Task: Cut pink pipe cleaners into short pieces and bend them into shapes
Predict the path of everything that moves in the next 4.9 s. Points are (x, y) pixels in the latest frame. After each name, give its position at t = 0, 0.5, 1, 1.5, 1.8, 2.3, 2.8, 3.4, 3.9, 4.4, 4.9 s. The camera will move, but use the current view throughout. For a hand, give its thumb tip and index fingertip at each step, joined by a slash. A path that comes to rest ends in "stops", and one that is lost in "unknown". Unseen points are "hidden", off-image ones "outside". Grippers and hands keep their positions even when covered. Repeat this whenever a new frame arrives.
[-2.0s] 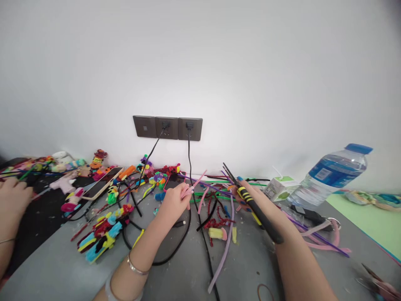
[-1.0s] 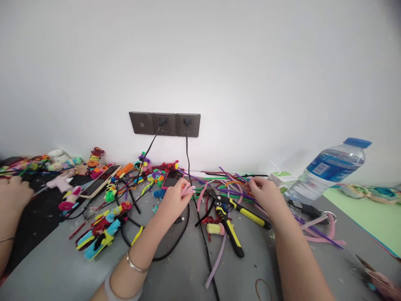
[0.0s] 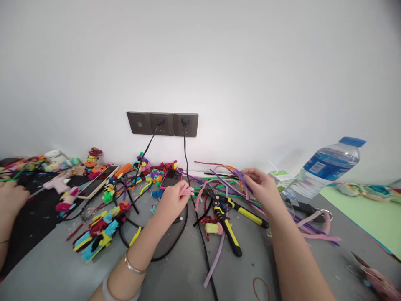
bunch of short pink pipe cleaner pieces: (187, 191) (187, 190) (187, 190) (185, 188) (178, 186) (182, 191) (188, 195) (195, 200) (197, 201) (200, 205) (196, 201)
pink pipe cleaner: (231, 176) (241, 155) (222, 182) (269, 132) (237, 159) (220, 176) (204, 175) (203, 178) (205, 181) (204, 181) (217, 178)
dark purple pipe cleaner: (242, 181) (257, 189) (245, 223) (233, 218) stops
left hand: (188, 191)/(184, 196) (187, 191)/(187, 195) (188, 192)/(191, 185) (189, 191)/(192, 183) (189, 183)/(192, 184) (198, 189)/(200, 198) (204, 193)/(202, 205) (207, 201)/(206, 210) (205, 201)/(199, 214) (209, 205)/(203, 215) (212, 198)/(214, 213)
right hand: (240, 176)/(241, 175) (256, 172)/(253, 162) (230, 186)/(224, 199) (278, 162)/(272, 172) (253, 170)/(251, 179) (232, 178)/(230, 187) (212, 193)/(210, 196) (212, 189)/(210, 192) (208, 190)/(208, 193) (209, 191)/(207, 191) (218, 178)/(218, 177)

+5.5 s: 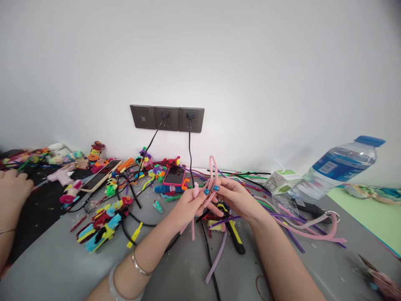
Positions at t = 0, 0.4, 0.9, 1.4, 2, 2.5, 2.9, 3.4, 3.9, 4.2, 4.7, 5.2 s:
black and yellow wire cutters: (227, 212) (227, 212) (227, 212) (227, 212) (227, 212) (227, 212) (227, 212) (227, 199) (259, 166) (247, 164) (233, 170) (246, 176)
bunch of short pink pipe cleaner pieces: (195, 193) (196, 194) (198, 198) (197, 197) (198, 198) (196, 197) (187, 185) (187, 185) (183, 183) (184, 183) stops
pink pipe cleaner: (213, 173) (211, 173) (221, 176) (221, 183) (222, 186) (221, 187) (199, 170) (198, 169) (193, 164) stops
left hand: (211, 188)/(215, 200) (212, 191)/(219, 203) (217, 199)/(214, 215) (217, 199)/(212, 217) (216, 200)/(212, 220) (213, 200)/(210, 222) (198, 183)/(201, 204) (197, 183)/(200, 202) (193, 180)/(197, 192) (195, 182)/(198, 188) stops
right hand: (212, 185)/(214, 193) (212, 184)/(214, 189) (224, 181)/(220, 181) (233, 168)/(232, 168) (233, 167)/(231, 164) (236, 167)/(232, 167) (225, 191)/(226, 193) (230, 194)/(225, 192) (258, 167)/(261, 162) (253, 169)/(251, 163) (236, 174)/(233, 169) (231, 178)/(234, 188)

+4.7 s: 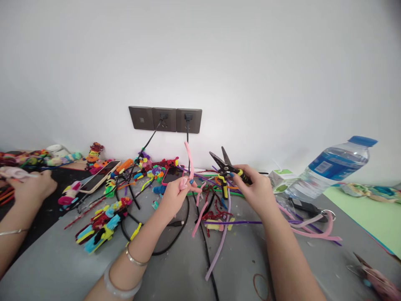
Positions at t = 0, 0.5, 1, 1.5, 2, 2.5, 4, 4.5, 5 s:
black and yellow wire cutters: (228, 171) (238, 177) (243, 172) (219, 181) (239, 179) (224, 194) (228, 182) (252, 172) (240, 179)
pink pipe cleaner: (191, 165) (193, 166) (193, 165) (195, 168) (199, 171) (198, 171) (200, 174) (198, 171) (189, 165)
left hand: (192, 182)/(193, 189) (193, 184)/(195, 189) (195, 183)/(195, 189) (193, 187)/(194, 195) (193, 188)/(191, 197) (193, 189)/(186, 196) (183, 192)/(191, 191) (184, 189)/(190, 190) (191, 179)/(189, 188)
right hand: (234, 174)/(231, 170) (229, 179)/(232, 189) (237, 177)/(247, 191) (218, 185)/(216, 179) (239, 172)/(222, 185) (226, 187)/(221, 214) (230, 176)/(218, 192) (248, 165)/(239, 178) (236, 175)/(224, 181)

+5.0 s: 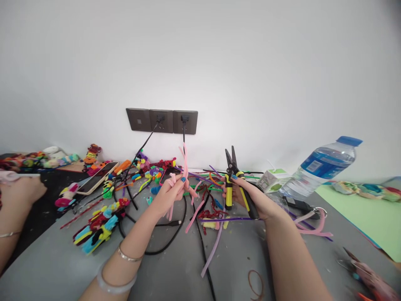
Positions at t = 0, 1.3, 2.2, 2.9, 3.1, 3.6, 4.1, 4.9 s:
black and yellow wire cutters: (234, 178) (223, 197) stops
bunch of short pink pipe cleaner pieces: (173, 182) (187, 211) (194, 210) (184, 203) (177, 197) (178, 198) (178, 197) (181, 199)
pink pipe cleaner: (185, 166) (206, 205) hidden hidden hidden hidden hidden hidden
pink pipe cleaner: (314, 232) (314, 232) (314, 232) (314, 232) (314, 232) (307, 207) (301, 186) (206, 166)
left hand: (187, 180)/(186, 188) (205, 195)/(209, 211) (218, 205)/(204, 214) (201, 188)/(183, 202) (189, 177)/(176, 192) (188, 178)/(177, 193) (190, 179)/(179, 193) (191, 177)/(203, 188)
right hand: (232, 175)/(221, 181) (218, 182)/(217, 189) (206, 192)/(206, 194) (230, 176)/(226, 177) (241, 184)/(249, 190) (249, 197)/(256, 198) (303, 165)/(308, 163) (248, 166)/(251, 170)

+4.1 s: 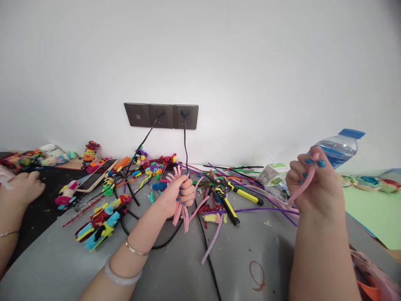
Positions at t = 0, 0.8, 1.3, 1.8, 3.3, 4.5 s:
bunch of short pink pipe cleaner pieces: (180, 193) (183, 195) (183, 195) stops
pink pipe cleaner: (307, 179) (208, 161) (215, 170) (213, 164) (215, 151) (212, 151)
left hand: (192, 175)/(181, 189) (193, 173)/(205, 183) (202, 185)/(203, 182) (206, 190)/(204, 194) (207, 187)/(208, 190) (210, 196)/(206, 189)
right hand: (307, 158)/(312, 156) (251, 160)/(253, 164) (252, 159)/(255, 163) (248, 160)/(250, 165) (209, 187)/(209, 192) (206, 191)/(204, 189)

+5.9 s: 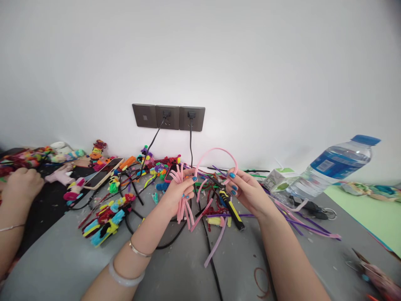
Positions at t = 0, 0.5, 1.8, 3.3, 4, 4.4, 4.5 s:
bunch of short pink pipe cleaner pieces: (182, 192) (184, 194) (193, 205) stops
pink pipe cleaner: (217, 149) (223, 149) (211, 158) (216, 161) (219, 159) (240, 172) (241, 172)
left hand: (200, 178)/(197, 172) (204, 180)/(202, 179) (214, 202)/(212, 200) (221, 203)/(211, 207) (220, 200)/(218, 207) (210, 202)/(203, 207) (211, 203)/(202, 205)
right hand: (229, 172)/(229, 179) (223, 179)/(220, 179) (212, 188)/(211, 190) (213, 192)/(217, 192) (214, 191)/(219, 191) (228, 187)/(222, 185) (231, 180)/(225, 181)

